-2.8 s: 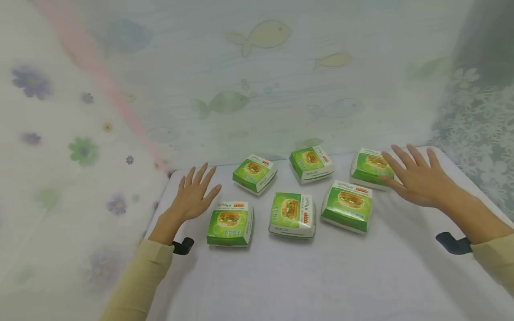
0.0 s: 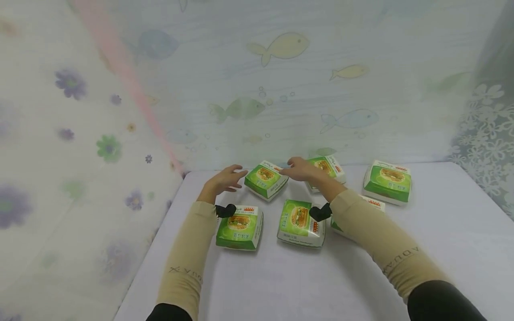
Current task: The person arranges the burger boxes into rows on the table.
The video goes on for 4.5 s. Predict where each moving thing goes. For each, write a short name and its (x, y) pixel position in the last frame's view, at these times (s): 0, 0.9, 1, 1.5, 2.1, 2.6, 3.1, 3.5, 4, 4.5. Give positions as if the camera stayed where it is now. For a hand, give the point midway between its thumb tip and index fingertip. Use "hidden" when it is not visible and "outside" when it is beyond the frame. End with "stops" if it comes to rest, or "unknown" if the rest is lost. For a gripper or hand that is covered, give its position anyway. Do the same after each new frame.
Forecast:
left hand: (243, 170) (249, 175) (249, 174) (245, 178) (248, 177) (247, 181) (246, 177) (246, 182) (248, 179) (249, 185)
right hand: (282, 167) (278, 177) (278, 179) (278, 179) (277, 185) (276, 169) (277, 175) (277, 177) (278, 183) (274, 189)

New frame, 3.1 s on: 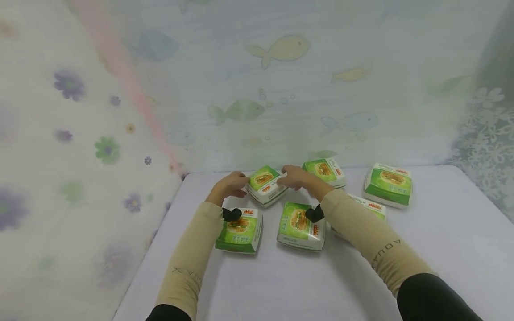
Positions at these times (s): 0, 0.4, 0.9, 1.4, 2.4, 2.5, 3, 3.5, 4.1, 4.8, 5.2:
green and white burger box: (266, 185) (266, 186) (265, 185) (263, 185) (252, 181) stops
left hand: (245, 179) (245, 184) (248, 181) (248, 187) (238, 182) (238, 182) (230, 182) (217, 196) (218, 217) (221, 224) (217, 222)
right hand: (277, 177) (276, 180) (278, 185) (274, 191) (262, 187) (262, 186) (263, 183) (263, 191) (251, 209) (255, 225) (255, 216)

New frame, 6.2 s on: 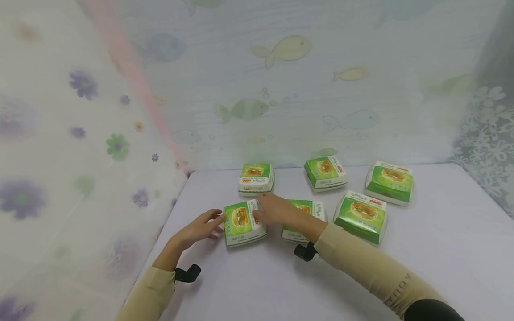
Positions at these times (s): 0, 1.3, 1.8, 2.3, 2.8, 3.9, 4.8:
left hand: (224, 214) (229, 210) (222, 212) (230, 211) (229, 211) (237, 192) (288, 178)
right hand: (252, 208) (257, 218) (257, 213) (256, 221) (255, 223) (275, 212) (334, 181)

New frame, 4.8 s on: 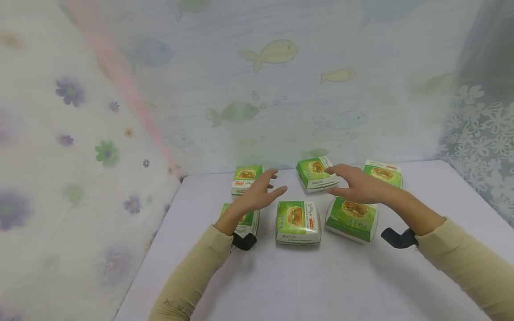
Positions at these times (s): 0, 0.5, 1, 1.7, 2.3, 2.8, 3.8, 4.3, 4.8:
left hand: (280, 179) (288, 171) (295, 169) (297, 173) (299, 175) (295, 174) (292, 172) (293, 176) (296, 172)
right hand: (324, 181) (329, 164) (327, 155) (330, 164) (329, 172) (333, 164) (328, 170) (326, 170) (326, 176)

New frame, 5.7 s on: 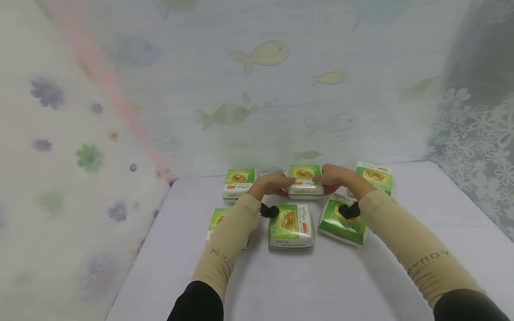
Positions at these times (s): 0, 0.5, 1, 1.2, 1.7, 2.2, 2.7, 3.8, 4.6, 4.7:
green and white burger box: (306, 181) (294, 181) stops
left hand: (291, 182) (280, 182) (280, 185) (275, 182) (266, 181) (266, 200) (272, 214) (269, 217) (271, 213) (270, 213)
right hand: (314, 181) (303, 180) (301, 181) (302, 183) (306, 185) (306, 194) (299, 201) (302, 215) stops

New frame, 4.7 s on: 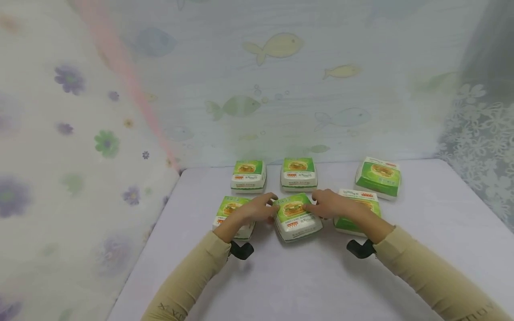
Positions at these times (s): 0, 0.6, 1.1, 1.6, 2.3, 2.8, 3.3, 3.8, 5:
left hand: (277, 204) (277, 206) (279, 205) (279, 205) (285, 196) (292, 190) (305, 186) (315, 179) (348, 164)
right hand: (306, 209) (309, 212) (310, 216) (313, 217) (311, 211) (330, 206) (353, 199) (374, 191) (392, 165)

